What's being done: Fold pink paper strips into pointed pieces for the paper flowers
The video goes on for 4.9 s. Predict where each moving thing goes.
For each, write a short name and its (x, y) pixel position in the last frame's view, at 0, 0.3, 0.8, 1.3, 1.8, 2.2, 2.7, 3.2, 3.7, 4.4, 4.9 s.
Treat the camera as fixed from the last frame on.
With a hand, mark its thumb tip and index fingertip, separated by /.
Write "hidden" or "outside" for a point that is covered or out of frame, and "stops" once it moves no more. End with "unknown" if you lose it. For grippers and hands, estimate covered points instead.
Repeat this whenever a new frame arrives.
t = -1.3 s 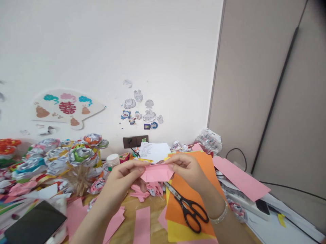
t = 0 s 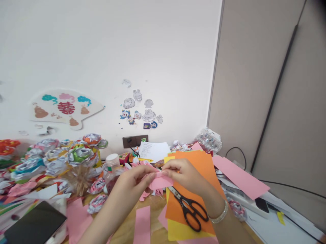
pink paper strip: (160, 180) (159, 180) (159, 184) (157, 180) (156, 181) (161, 186) (163, 187) (153, 163) (156, 167) (155, 170) (156, 172)
left hand: (158, 172)/(160, 177) (156, 172)/(157, 179) (158, 175)/(159, 180) (153, 172)/(152, 182) (148, 175)/(154, 169) (158, 180)/(151, 196) (160, 177)/(160, 187) (149, 161)/(145, 166) (150, 165)/(150, 168) (147, 168)/(148, 167) (155, 171)/(154, 173)
right hand: (162, 171)/(163, 178) (162, 172)/(162, 178) (158, 177)/(160, 182) (162, 172)/(159, 178) (164, 172)/(161, 178) (164, 172)/(157, 171) (162, 172)/(159, 176) (161, 169)/(163, 178) (167, 166)/(166, 177) (167, 164)/(161, 166) (167, 168)/(158, 166)

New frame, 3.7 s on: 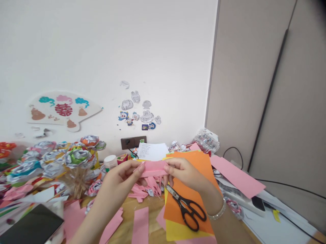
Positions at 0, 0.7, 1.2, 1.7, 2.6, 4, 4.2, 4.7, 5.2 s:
pink paper strip: (154, 168) (153, 171) (153, 173) (154, 174) (156, 172) (157, 175) (156, 173) (152, 172) (151, 177)
left hand: (147, 166)/(148, 169) (144, 169)/(145, 168) (152, 172)/(152, 174) (152, 172)/(151, 178) (151, 169)/(153, 171) (152, 170)/(154, 169) (154, 171)/(156, 173) (151, 172)/(153, 175) (152, 175)/(151, 166)
right hand: (164, 167)/(163, 177) (165, 165)/(158, 166) (164, 168)/(156, 167) (161, 169)/(156, 169) (162, 167)/(159, 169) (168, 166)/(161, 166) (167, 165)/(161, 167) (160, 172)/(156, 172) (155, 178)/(153, 174)

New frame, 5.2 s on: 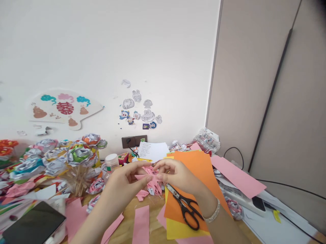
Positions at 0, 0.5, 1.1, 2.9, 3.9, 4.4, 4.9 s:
pink paper strip: (152, 176) (146, 172) (145, 170) (158, 170) (152, 204) (154, 210) (152, 208)
left hand: (153, 173)/(152, 165) (144, 162)/(142, 167) (144, 161)/(142, 175) (164, 168)/(161, 179) (154, 206)/(152, 217) (152, 214)/(152, 226) (147, 207)/(148, 217)
right hand: (156, 177)/(154, 173) (152, 176)/(155, 184) (148, 178)/(154, 192) (192, 166)/(192, 158) (153, 202)/(155, 204) (157, 208)/(157, 215) (158, 205)/(161, 214)

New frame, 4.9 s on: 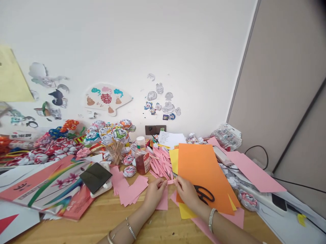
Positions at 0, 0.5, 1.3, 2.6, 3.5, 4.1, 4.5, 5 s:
pink paper strip: (170, 182) (171, 180) (172, 157) hidden hidden hidden hidden hidden
pink paper strip: (164, 199) (164, 199) (165, 195) (167, 189) stops
left hand: (167, 180)/(167, 188) (167, 178)/(163, 187) (169, 190)/(167, 185) (161, 176)/(176, 187) (166, 179)/(175, 184) (171, 182)/(173, 184) (172, 184)/(172, 185) (173, 183)/(174, 188)
right hand: (176, 180)/(177, 188) (177, 178)/(181, 186) (172, 159)/(171, 158) (175, 181)/(178, 187) (168, 183)/(169, 175) (173, 175)/(172, 181) (171, 177)/(172, 180) (170, 177)/(172, 183)

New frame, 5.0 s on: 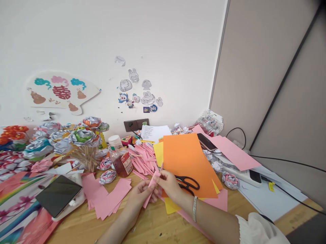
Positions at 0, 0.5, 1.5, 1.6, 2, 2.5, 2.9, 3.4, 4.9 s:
pink paper strip: (151, 188) (151, 188) (151, 189) (151, 188) (151, 190) (151, 190) (152, 191) (150, 199) (151, 202)
left hand: (156, 182)/(158, 187) (157, 184)/(159, 188) (158, 184)/(158, 188) (157, 183)/(159, 188) (157, 183)/(159, 189) (156, 182)/(159, 190) (157, 183)/(157, 192) (154, 182)/(158, 192) (155, 183)/(153, 192)
right hand: (153, 177)/(157, 182) (154, 177)/(157, 182) (155, 174)/(159, 182) (155, 174)/(159, 182) (155, 174)/(159, 182) (155, 174)/(159, 182) (155, 175)/(159, 183) (153, 179)/(160, 187) (153, 180)/(161, 188)

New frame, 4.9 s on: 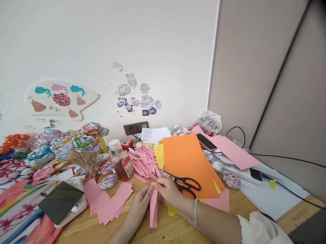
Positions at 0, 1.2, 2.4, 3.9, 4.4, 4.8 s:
pink paper strip: (153, 205) (157, 192) (157, 192) (150, 184) (154, 197) (156, 201)
left hand: (156, 186)/(155, 195) (160, 190)/(154, 203) (162, 194)/(164, 205) (144, 179)/(144, 179) (151, 182)/(150, 189) (153, 184)/(152, 193)
right hand: (154, 183)/(162, 191) (161, 173)/(167, 181) (156, 181)/(161, 185) (154, 190)/(160, 191) (154, 186)/(158, 192) (154, 184)/(157, 188)

